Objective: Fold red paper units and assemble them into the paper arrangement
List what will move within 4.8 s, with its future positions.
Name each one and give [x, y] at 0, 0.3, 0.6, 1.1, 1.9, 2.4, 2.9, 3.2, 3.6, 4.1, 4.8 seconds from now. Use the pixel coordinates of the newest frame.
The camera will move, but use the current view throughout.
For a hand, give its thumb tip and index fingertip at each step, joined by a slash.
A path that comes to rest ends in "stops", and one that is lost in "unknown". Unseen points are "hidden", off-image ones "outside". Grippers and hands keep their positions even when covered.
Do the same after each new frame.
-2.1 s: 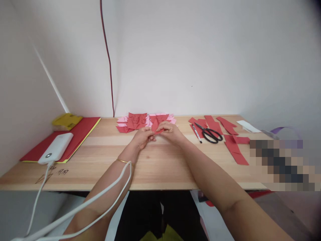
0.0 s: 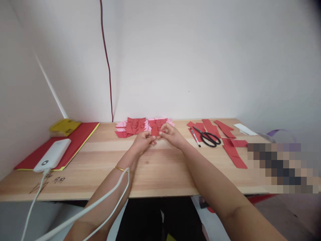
left hand: [158, 137]/[150, 139] [157, 137]/[150, 138] [158, 137]/[152, 139] [155, 133]/[152, 137] [154, 131]/[154, 137] [155, 135]/[154, 137] [154, 135]/[153, 137] [154, 133]/[155, 137] [156, 132]/[154, 137] [155, 132]/[154, 136] [157, 134]/[156, 136]

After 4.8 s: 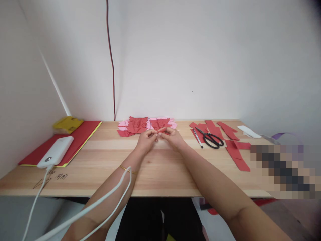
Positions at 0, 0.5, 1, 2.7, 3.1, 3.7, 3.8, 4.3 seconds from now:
right hand: [159, 134]/[159, 133] [158, 134]/[158, 133] [162, 129]/[164, 136] [160, 132]/[161, 136] [159, 132]/[161, 135] [158, 133]/[160, 134] [158, 133]/[160, 134] [159, 132]/[163, 135]

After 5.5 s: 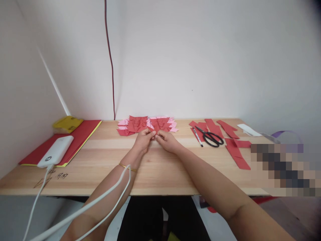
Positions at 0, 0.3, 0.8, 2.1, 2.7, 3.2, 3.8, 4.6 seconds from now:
left hand: [157, 132]/[152, 136] [158, 132]/[152, 136] [159, 132]/[155, 135] [161, 135]/[158, 134] [160, 135]/[155, 136] [161, 134]/[156, 136] [157, 131]/[153, 135] [149, 126]/[146, 130]
right hand: [156, 136]/[157, 140] [156, 136]/[157, 140] [158, 132]/[160, 133] [158, 133]/[161, 135] [158, 132]/[161, 135] [159, 130]/[163, 136] [156, 134]/[160, 139] [155, 136]/[160, 141]

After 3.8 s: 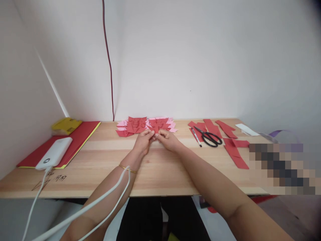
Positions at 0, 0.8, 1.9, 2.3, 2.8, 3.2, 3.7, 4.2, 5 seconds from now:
left hand: [156, 132]/[153, 136] [148, 126]/[146, 130] [158, 133]/[154, 135] [159, 134]/[156, 136] [160, 137]/[157, 137] [156, 133]/[153, 135] [156, 131]/[151, 135] [156, 131]/[151, 136] [146, 124]/[150, 133]
right hand: [155, 135]/[159, 139] [155, 137]/[159, 141] [155, 139]/[157, 142] [157, 134]/[158, 133] [160, 129]/[161, 137] [155, 134]/[157, 136] [154, 138]/[157, 140] stops

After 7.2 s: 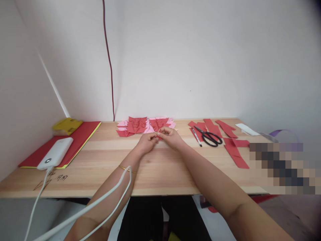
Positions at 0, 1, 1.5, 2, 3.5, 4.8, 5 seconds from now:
left hand: [159, 139]/[159, 143] [159, 135]/[157, 136] [159, 135]/[156, 137] [160, 135]/[157, 137] [161, 141]/[158, 143] [160, 135]/[156, 137] [159, 136]/[158, 138]
right hand: [158, 133]/[160, 135] [157, 133]/[158, 134] [161, 126]/[160, 134] [162, 127]/[163, 133] [162, 127]/[161, 130] [157, 133]/[158, 134] [157, 133]/[158, 134]

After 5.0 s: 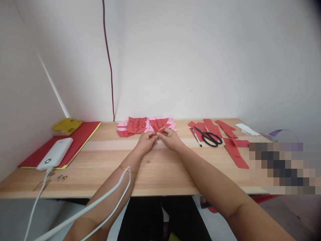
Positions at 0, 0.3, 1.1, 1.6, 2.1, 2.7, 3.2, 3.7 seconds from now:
right hand: [157, 133]/[158, 134] [157, 134]/[158, 135] [158, 133]/[159, 144] [157, 134]/[160, 141] [157, 131]/[163, 136] [157, 133]/[158, 134] [157, 133]/[161, 135] [157, 133]/[161, 135]

